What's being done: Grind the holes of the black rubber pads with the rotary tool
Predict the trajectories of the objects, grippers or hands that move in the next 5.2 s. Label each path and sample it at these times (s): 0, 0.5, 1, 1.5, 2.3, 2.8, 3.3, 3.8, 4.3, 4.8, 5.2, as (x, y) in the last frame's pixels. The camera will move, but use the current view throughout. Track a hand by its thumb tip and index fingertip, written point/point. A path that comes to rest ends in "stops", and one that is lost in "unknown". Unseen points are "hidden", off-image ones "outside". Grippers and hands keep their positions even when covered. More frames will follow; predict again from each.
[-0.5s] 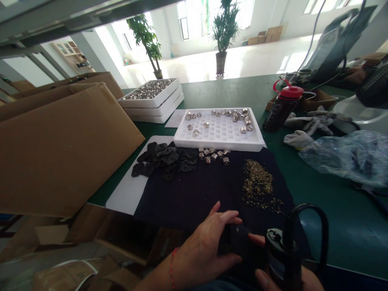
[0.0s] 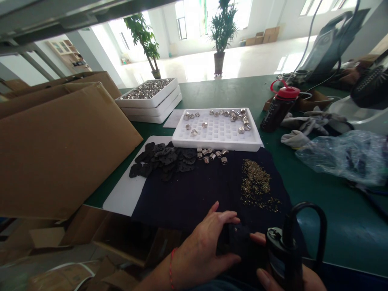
black electric rotary tool: hidden outside (301, 221) (322, 239) (312, 243) (327, 250) (318, 250) (301, 235) (295, 237) (284, 231) (290, 231)
left hand: (234, 256)/(239, 217) (232, 255)/(239, 220) (229, 254)/(239, 221) (229, 255)/(238, 220) (228, 252)/(238, 219) (228, 251)/(239, 219) (228, 252)/(238, 219) (229, 254)/(238, 221) (231, 255)/(240, 222) (232, 257)/(239, 221) (233, 258)/(239, 221)

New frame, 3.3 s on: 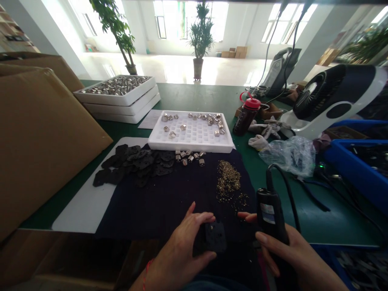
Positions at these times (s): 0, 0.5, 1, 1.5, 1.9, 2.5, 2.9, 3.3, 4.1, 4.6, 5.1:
black electric rotary tool: (274, 233) (262, 223) (259, 225) (250, 222) (254, 221) (339, 233) (336, 231) (337, 229) (288, 223) (283, 222) (279, 219)
left hand: (205, 251)/(214, 217) (206, 253)/(214, 219) (208, 253)/(215, 220) (209, 255)/(215, 219) (210, 256)/(215, 219) (205, 251)/(215, 218) (202, 250)/(213, 218) (203, 250)/(214, 219) (214, 256)/(224, 226) (215, 255)/(220, 222) (215, 257)/(217, 221)
right hand: (251, 227)/(239, 218) (242, 215)/(231, 206) (239, 218)/(228, 210) (231, 213)/(223, 206) (234, 210)/(225, 203) (312, 208)/(318, 200) (307, 208)/(321, 200) (311, 208)/(325, 203) (283, 199)/(292, 192) (274, 199)/(286, 190) (263, 198)/(270, 190)

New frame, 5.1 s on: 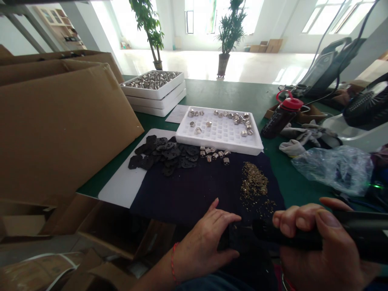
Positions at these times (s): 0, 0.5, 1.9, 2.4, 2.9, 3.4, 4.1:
black electric rotary tool: (330, 234) (332, 235) (343, 243) (338, 241) (334, 245) (327, 243) (324, 240)
right hand: (310, 209)/(319, 201) (308, 213)/(320, 202) (325, 222)/(332, 213) (313, 219)/(324, 210) (288, 218)/(312, 218) (280, 213)/(303, 216) (277, 210)/(300, 214)

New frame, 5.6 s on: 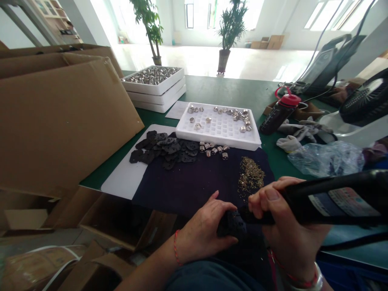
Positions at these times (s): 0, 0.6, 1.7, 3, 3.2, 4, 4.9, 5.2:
black electric rotary tool: (315, 202) (387, 243) (324, 226) (303, 217) (318, 219) (375, 229) (321, 228) (318, 232)
left hand: (235, 243)/(237, 212) (229, 237)/(237, 209) (238, 244)/(238, 209) (239, 246)/(238, 210) (238, 244)/(237, 211) (231, 240)/(236, 207) (239, 246)/(238, 207) (240, 246)/(238, 206)
right hand: (262, 186)/(276, 190) (357, 216)/(380, 216) (287, 202)/(305, 198) (247, 196)/(262, 203) unknown

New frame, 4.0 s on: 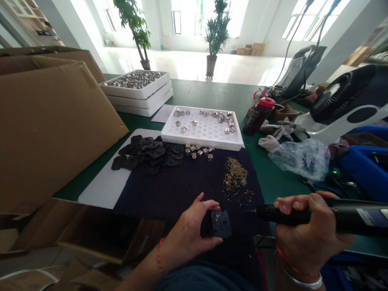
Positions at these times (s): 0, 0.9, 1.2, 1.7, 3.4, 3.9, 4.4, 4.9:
black electric rotary tool: (330, 216) (283, 219) (280, 224) (278, 218) hidden hidden (300, 204) (306, 207)
small silver metal piece: hidden hidden hidden hidden hidden hidden (190, 147) (224, 183)
left hand: (217, 241)/(219, 207) (224, 246)/(221, 207) (224, 245)/(221, 206) (225, 246)/(222, 208) (219, 247)/(213, 199) outside (181, 141)/(183, 144) (219, 187)/(217, 191)
right hand: (305, 195)/(318, 196) (257, 204)/(277, 201) (259, 208)/(280, 206) (256, 203)/(274, 201) unknown

